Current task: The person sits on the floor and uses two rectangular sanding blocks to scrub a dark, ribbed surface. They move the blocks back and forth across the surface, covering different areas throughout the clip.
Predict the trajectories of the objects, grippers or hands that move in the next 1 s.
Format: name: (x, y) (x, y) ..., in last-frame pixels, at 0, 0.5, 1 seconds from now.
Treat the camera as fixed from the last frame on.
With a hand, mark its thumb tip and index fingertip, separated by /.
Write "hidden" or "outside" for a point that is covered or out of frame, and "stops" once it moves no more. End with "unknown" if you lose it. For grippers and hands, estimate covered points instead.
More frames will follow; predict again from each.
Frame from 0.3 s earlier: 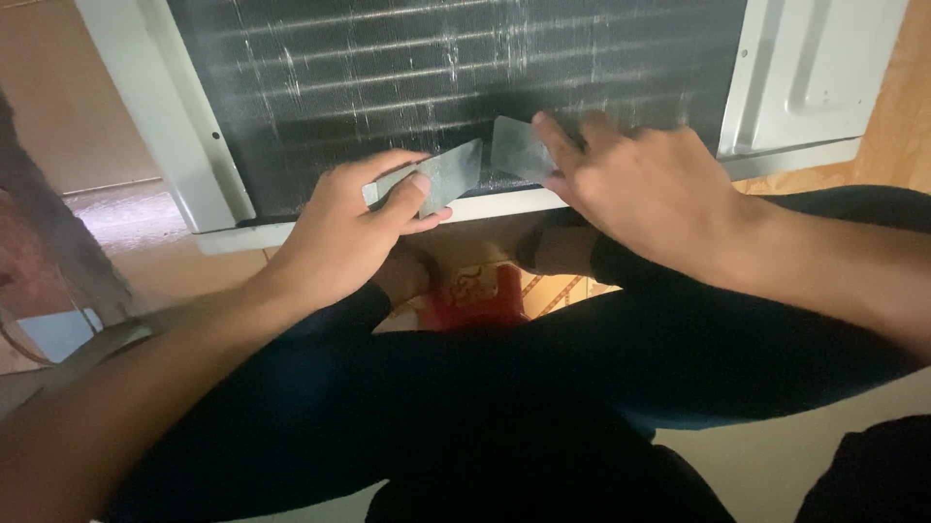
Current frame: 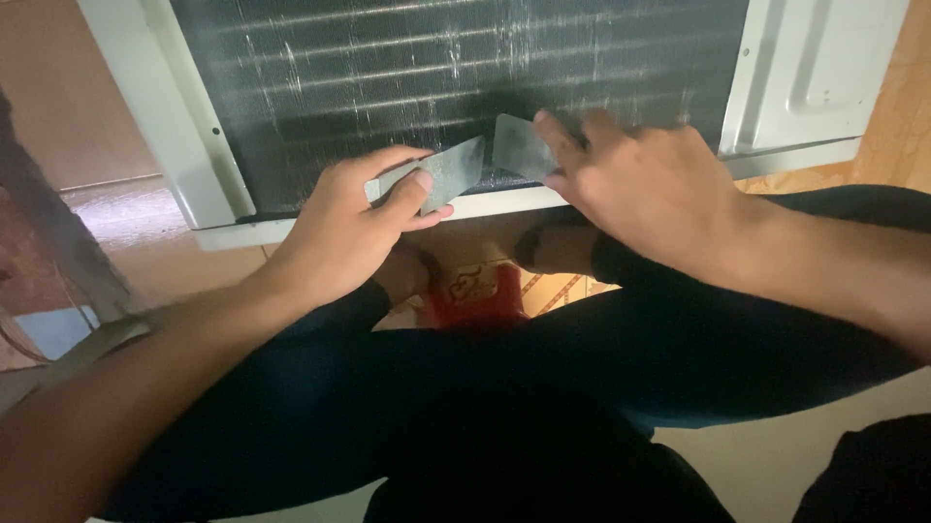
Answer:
flat gray rectangular sanding block: (528, 148) (516, 151) (510, 162)
left hand: (423, 181)/(439, 165) (421, 173)/(440, 152) (413, 176)/(431, 142)
right hand: (558, 171)/(546, 109) (553, 184)/(541, 105) (552, 201)/(549, 131)

